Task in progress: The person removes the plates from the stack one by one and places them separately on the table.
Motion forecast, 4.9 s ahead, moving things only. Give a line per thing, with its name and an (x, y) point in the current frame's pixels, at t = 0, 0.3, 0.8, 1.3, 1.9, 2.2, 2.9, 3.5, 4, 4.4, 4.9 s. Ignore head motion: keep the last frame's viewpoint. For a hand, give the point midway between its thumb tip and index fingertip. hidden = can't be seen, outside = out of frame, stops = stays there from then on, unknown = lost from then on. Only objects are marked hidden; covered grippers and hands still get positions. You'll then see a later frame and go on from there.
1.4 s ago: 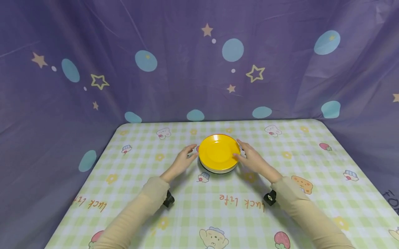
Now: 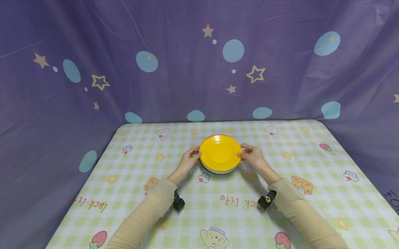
yellow plate: (221, 153) (222, 153) (231, 150) (245, 149) (257, 149) (262, 150) (268, 153) (270, 156) stops
right hand: (235, 150) (236, 149) (245, 147) (259, 143) (272, 143) (276, 144) (280, 148) (282, 149) stops

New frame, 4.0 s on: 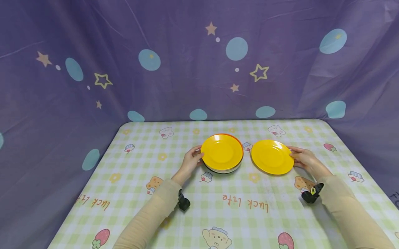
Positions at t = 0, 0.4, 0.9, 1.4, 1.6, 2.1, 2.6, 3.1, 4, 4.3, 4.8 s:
right hand: (285, 150) (285, 151) (286, 152) (288, 148) (284, 145) (269, 143) (254, 144) (242, 145) (235, 147) stops

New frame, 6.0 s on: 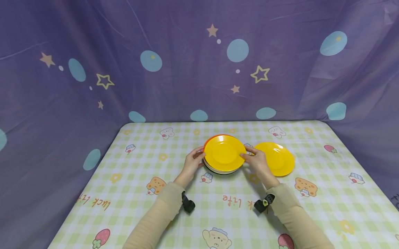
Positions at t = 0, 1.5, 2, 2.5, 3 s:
yellow plate: (225, 153) (239, 151) (250, 151) (262, 152) (276, 151)
right hand: (238, 150) (253, 146) (265, 146) (276, 146) (290, 145)

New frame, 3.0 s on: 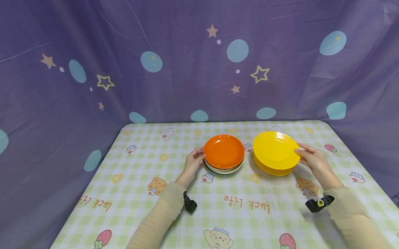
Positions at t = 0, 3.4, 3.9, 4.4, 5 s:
yellow plate: (277, 151) hidden hidden (320, 163) (320, 163)

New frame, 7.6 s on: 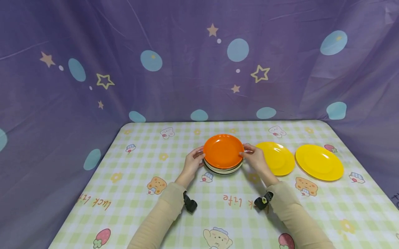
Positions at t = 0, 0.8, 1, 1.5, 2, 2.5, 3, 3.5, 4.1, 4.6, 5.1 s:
orange plate: (224, 151) (224, 151) (223, 151) (224, 152) (226, 152) (227, 154) (234, 156) (241, 161) (253, 169) (264, 179) (274, 188)
right hand: (237, 149) (237, 149) (237, 149) (238, 149) (240, 150) (242, 150) (248, 150) (256, 153) (267, 160) (277, 167) (286, 175)

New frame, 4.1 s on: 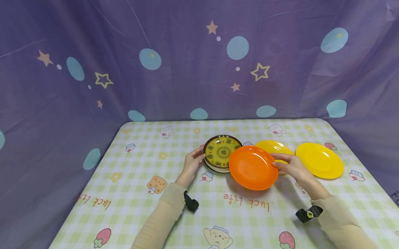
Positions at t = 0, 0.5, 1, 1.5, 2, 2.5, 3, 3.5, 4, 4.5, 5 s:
orange plate: (254, 168) (265, 178) (275, 187) (282, 195) (286, 201) (288, 203) stops
right hand: (267, 159) (277, 166) (286, 173) (290, 178) (294, 182) (296, 184) (296, 184) (295, 185) (294, 177) (278, 167) (259, 157)

